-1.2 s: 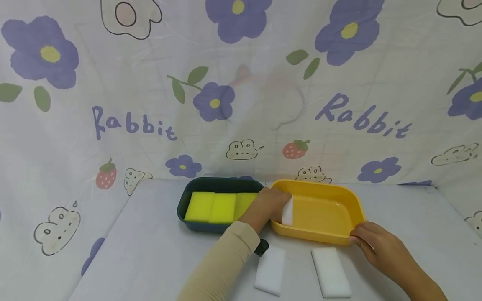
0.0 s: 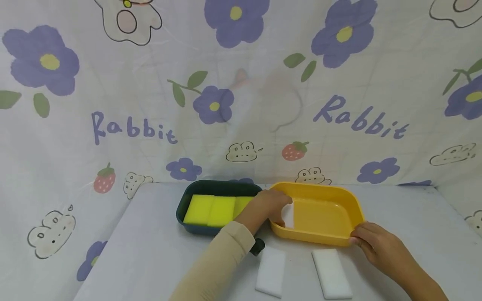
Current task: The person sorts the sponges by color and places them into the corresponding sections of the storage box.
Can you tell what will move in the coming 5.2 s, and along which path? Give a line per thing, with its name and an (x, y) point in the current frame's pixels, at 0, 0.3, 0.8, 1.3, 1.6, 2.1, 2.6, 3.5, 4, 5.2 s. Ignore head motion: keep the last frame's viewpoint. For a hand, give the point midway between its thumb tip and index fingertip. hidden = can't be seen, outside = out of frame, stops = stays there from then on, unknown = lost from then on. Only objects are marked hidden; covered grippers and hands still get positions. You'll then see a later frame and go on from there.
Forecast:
white rectangular sponge: (270, 272) (270, 272) (270, 272) (270, 272) (270, 272) (275, 281) (275, 277) (275, 275) (276, 274) (305, 245)
left hand: (288, 209) (291, 208) (301, 232) (299, 253) (293, 265) (284, 268) (282, 264) (280, 262) (283, 261) (307, 233)

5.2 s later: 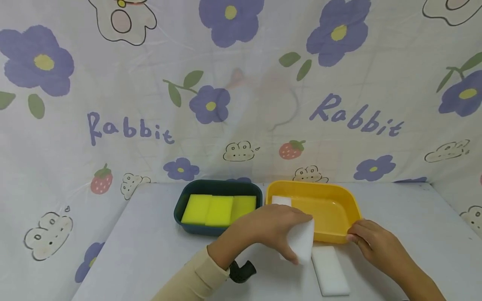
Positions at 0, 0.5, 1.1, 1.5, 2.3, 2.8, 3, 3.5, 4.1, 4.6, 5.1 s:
white rectangular sponge: (282, 203) (282, 203) (282, 203) (282, 203) (282, 203) (282, 203) (282, 203) (282, 203) (290, 210) (289, 209) (287, 208)
white rectangular sponge: (299, 242) (299, 221) (303, 214) (306, 211) (305, 210) (304, 211) (306, 212) (304, 213) (304, 213) (309, 214) (310, 216)
left hand: (304, 231) (302, 213) (305, 207) (308, 203) (308, 204) (308, 205) (310, 206) (309, 207) (294, 198) (298, 208) (305, 210)

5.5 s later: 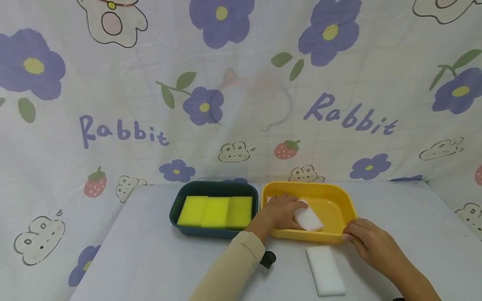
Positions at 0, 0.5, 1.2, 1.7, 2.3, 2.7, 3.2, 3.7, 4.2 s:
white rectangular sponge: (325, 270) (325, 270) (325, 270) (325, 270) (325, 270) (329, 277) (328, 275) (327, 273) (335, 271)
left hand: (305, 212) (302, 213) (308, 211) (325, 223) (332, 258) (332, 269) (330, 267) (329, 264) (337, 262)

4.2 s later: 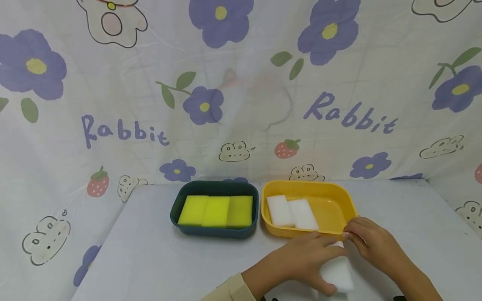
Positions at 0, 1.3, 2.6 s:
white rectangular sponge: (336, 269) (332, 216) (330, 217)
left hand: (337, 261) (332, 213) (331, 210)

